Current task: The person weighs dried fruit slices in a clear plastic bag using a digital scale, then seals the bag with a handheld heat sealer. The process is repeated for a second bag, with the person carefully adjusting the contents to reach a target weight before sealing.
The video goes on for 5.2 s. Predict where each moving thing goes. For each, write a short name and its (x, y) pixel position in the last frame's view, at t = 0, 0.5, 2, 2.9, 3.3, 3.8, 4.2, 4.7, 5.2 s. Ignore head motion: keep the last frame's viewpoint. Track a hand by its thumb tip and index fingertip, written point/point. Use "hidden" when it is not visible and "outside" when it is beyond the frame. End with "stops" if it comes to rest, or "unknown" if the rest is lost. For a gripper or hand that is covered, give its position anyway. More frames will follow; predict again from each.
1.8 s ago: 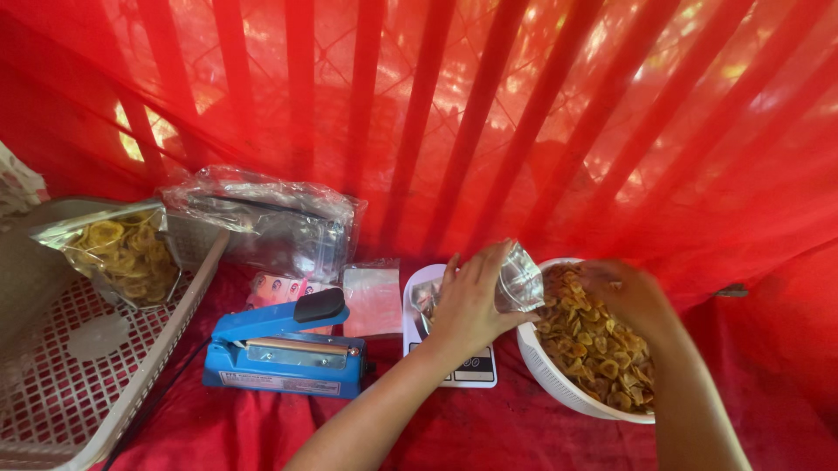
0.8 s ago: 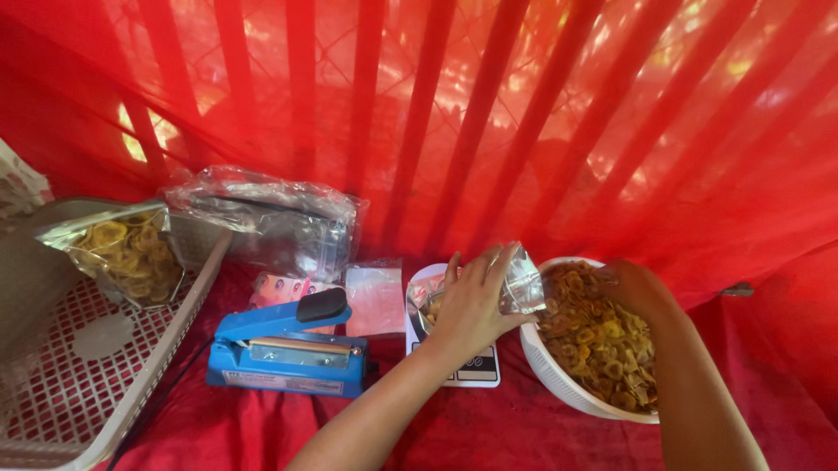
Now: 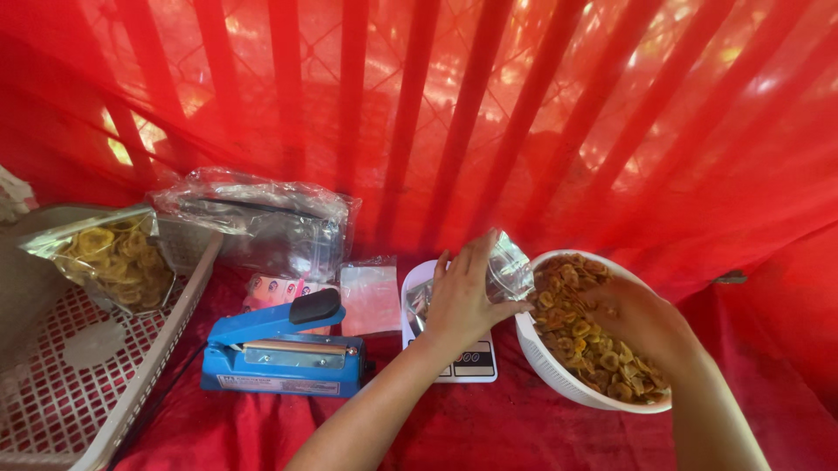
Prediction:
left hand: (528, 310)/(491, 229) (527, 312)/(498, 233) (533, 317)/(502, 235) (528, 318)/(497, 235) (532, 320)/(502, 239) stops
right hand: (591, 310)/(588, 289) (589, 329)/(590, 308) (552, 313)/(548, 294) (588, 275)/(586, 275) (556, 256)/(552, 248) (584, 260)/(587, 256) (572, 263)/(565, 253) (579, 266)/(579, 261) (582, 277)/(569, 256)

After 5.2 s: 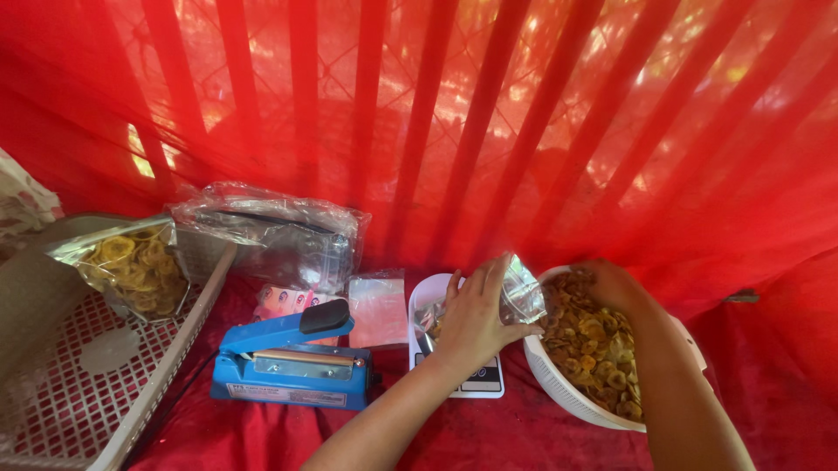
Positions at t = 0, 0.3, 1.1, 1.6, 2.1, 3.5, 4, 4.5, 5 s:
left hand: (537, 335)/(502, 253) (538, 335)/(505, 253) (539, 333)/(505, 255) (532, 325)/(495, 247) (533, 335)/(502, 255) (529, 325)/(491, 244) (528, 325)/(492, 246) (535, 334)/(502, 258) (521, 316)/(483, 240)
right hand: (587, 287)/(572, 266) (602, 287)/(592, 280) (527, 273)/(526, 271) (560, 282)/(560, 281) (585, 298)/(588, 296) (562, 323)/(556, 319) (544, 295)/(543, 294) (552, 265)/(546, 265) (581, 267)/(576, 271)

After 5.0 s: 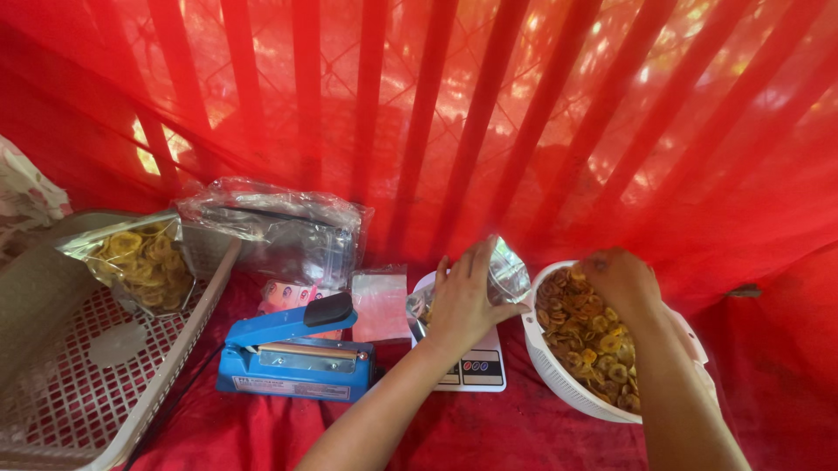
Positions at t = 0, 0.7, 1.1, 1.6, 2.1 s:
left hand: (526, 313)/(489, 238) (525, 303)/(480, 228) (526, 308)/(485, 232) (534, 322)/(498, 244) (542, 334)/(513, 255)
right hand: (586, 266)/(582, 270) (565, 331)/(558, 313) (615, 298)/(609, 285) (589, 306)/(582, 302) (600, 283)/(594, 275)

